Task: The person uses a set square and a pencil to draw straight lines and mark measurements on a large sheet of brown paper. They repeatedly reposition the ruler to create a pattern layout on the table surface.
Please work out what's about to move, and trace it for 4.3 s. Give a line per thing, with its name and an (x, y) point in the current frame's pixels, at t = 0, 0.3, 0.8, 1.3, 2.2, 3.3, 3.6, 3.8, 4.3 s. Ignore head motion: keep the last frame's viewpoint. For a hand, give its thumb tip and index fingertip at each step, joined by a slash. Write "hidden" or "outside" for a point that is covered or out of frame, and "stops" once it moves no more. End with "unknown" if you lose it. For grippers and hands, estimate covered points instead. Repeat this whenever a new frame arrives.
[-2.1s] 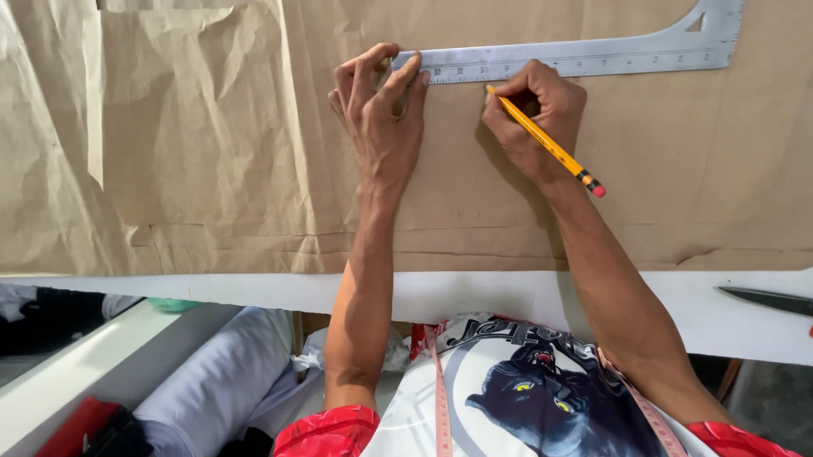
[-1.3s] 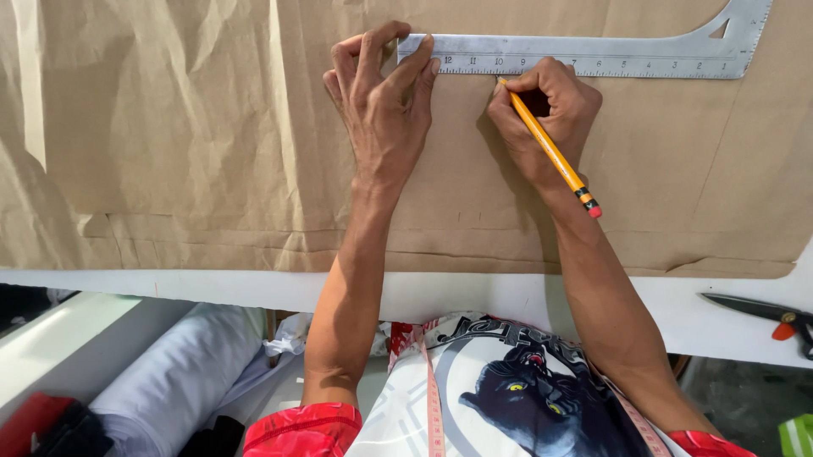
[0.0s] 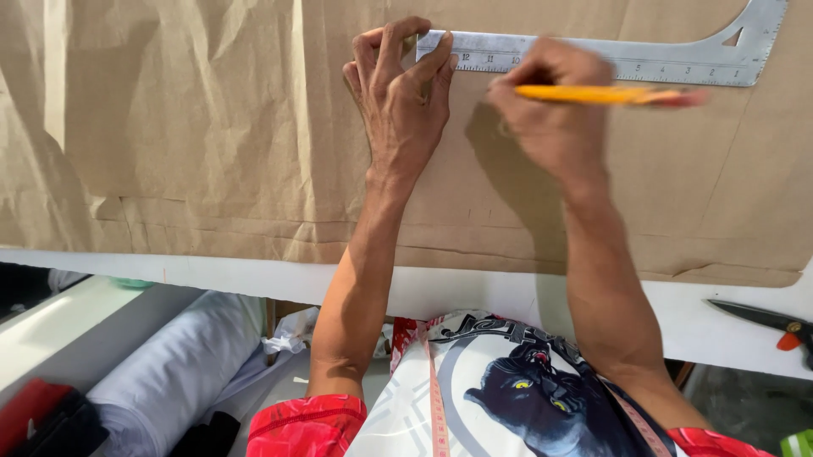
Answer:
metal L-shaped set square: (705, 61) (711, 60) (671, 47) (671, 47) (458, 227) (449, 212) stops
yellow pencil: (600, 95) (798, 245) (664, 367) (659, 370) (610, 348) (462, 249) stops
left hand: (449, 52)/(455, 47) (453, 57)/(457, 48) (358, 215)/(357, 226) (317, 301)/(328, 308) (421, 270)/(395, 236) (423, 237)/(416, 208) (448, 188)/(446, 154) (491, 135)/(502, 67) (508, 136)/(525, 69)
right hand: (513, 79)/(523, 91) (732, 115)/(747, 126) (689, 320)/(678, 303) (682, 321)/(672, 305) (602, 308)/(578, 306) (490, 246)/(487, 248) (489, 241)/(490, 252) (489, 238)/(492, 238) (483, 236)/(492, 225)

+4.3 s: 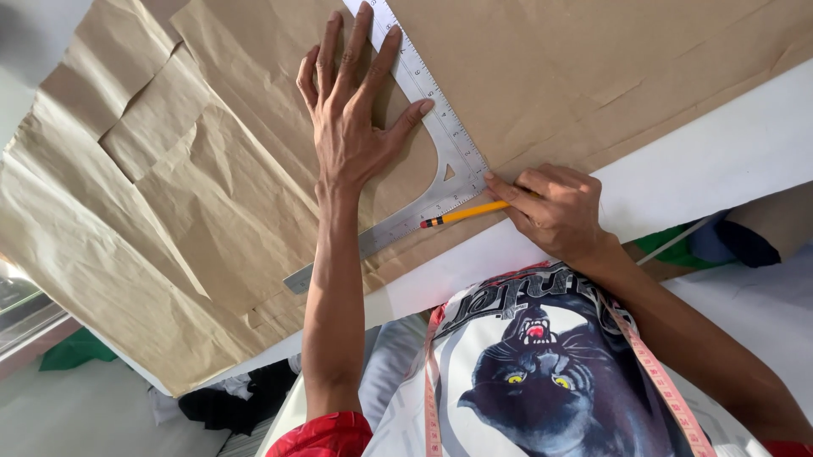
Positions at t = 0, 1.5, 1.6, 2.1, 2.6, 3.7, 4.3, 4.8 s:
metal L-shaped set square: (457, 180) (459, 177) (459, 178) (460, 179) (460, 178) (465, 175) (446, 182) (438, 190)
yellow pencil: (469, 213) (469, 212) (468, 212) (470, 213) (470, 211) outside (550, 186) (492, 175)
left hand: (429, 98)/(400, 34) (434, 99)/(391, 32) (433, 99)/(391, 34) (434, 98)/(391, 33) (452, 127)/(390, 28) (440, 134)/(374, 33) (427, 140)/(359, 36) (433, 142)/(365, 50)
right hand: (487, 188)/(483, 175) (491, 184)/(488, 174) (493, 182)/(487, 174) (491, 182)/(487, 174) (496, 180)/(487, 176) outside/(382, 14) (517, 170)/(516, 141) (456, 184)/(471, 139)

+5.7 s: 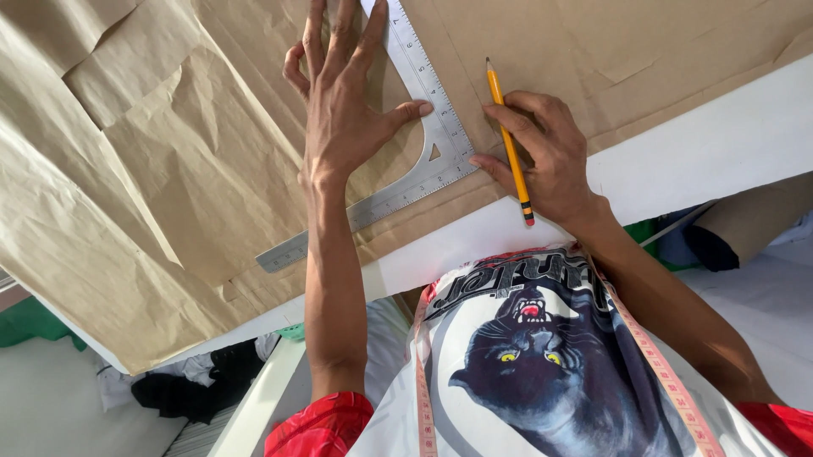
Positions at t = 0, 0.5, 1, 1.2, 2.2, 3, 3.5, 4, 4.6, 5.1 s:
metal L-shaped set square: (446, 161) (446, 159) (446, 160) (445, 159) (443, 162) outside stops
yellow pencil: (509, 143) (509, 142) (510, 142) (509, 143) hidden (769, 203) outside outside stops
left hand: (442, 103)/(382, 3) (443, 104)/(382, 1) (440, 106)/outside (445, 108)/outside (434, 116)/(376, 9) (443, 126)/(451, 64) (560, 237)/(550, 246) (487, 228)/(491, 266) stops

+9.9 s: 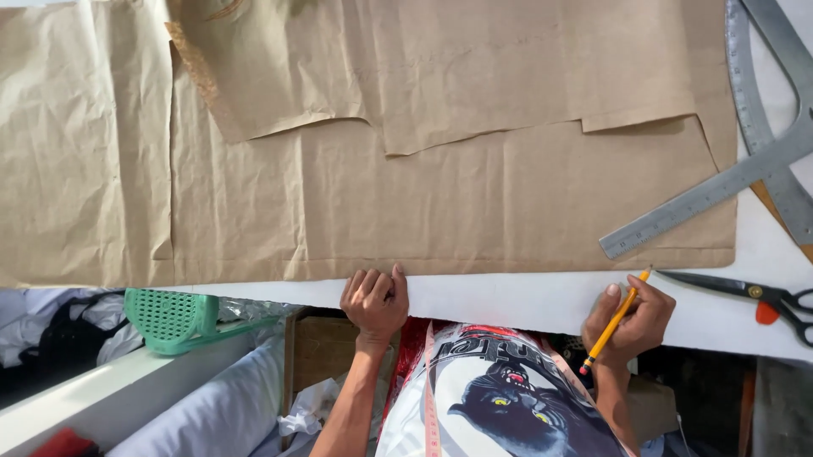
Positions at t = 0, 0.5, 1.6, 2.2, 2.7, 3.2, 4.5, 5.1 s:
yellow pencil: (616, 320) (616, 319) (615, 316) (614, 317) (613, 316) (646, 307) (508, 168) (635, 261)
pink measuring tape: (431, 406) (431, 406) (431, 406) (431, 406) (431, 406) (431, 406) hidden (298, 146)
right hand: (619, 285)/(632, 280) (619, 284)/(632, 280) (616, 282)/(632, 279) (614, 281)/(634, 278) (614, 282)/(633, 279) (602, 261)/(605, 252) (537, 212)/(537, 214) (628, 302)/(629, 294)

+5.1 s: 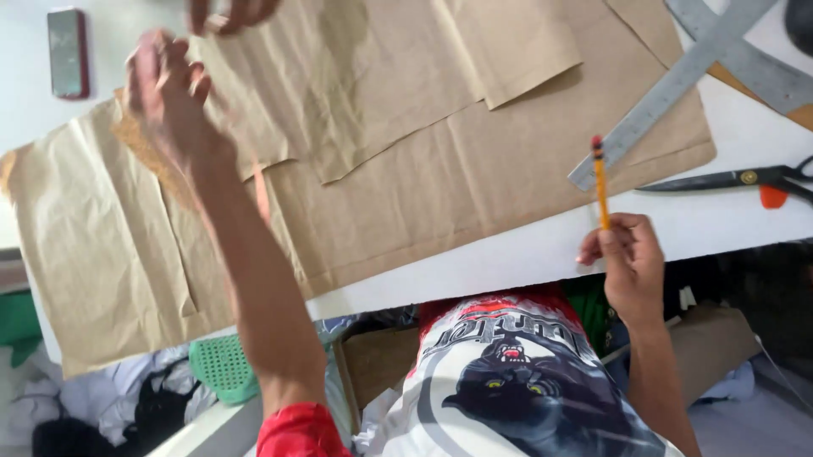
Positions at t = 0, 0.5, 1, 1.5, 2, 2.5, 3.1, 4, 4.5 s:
yellow pencil: (601, 190) (640, 261) (616, 249) (641, 217) (660, 211) (638, 200) (627, 201) (641, 200) (654, 199)
pink measuring tape: (258, 184) (271, 87) (285, 37) (285, 37) (285, 37) (285, 37) (285, 37) hidden hidden
left hand: (170, 42)/(169, 44) outside (480, 291)/(489, 282) (291, 274)/(297, 283) (276, 272)/(289, 288) (289, 266)/(290, 288) (289, 267)/(292, 288) (280, 274)/(286, 291) (276, 275)/(286, 293)
right hand: (605, 233)/(606, 224) (647, 221)/(651, 248) (640, 215)/(635, 243) (683, 192)/(660, 210) (693, 187)/(675, 230) (667, 182)/(672, 226) (650, 181)/(667, 219) (668, 183)/(674, 227) (672, 173)/(678, 213)

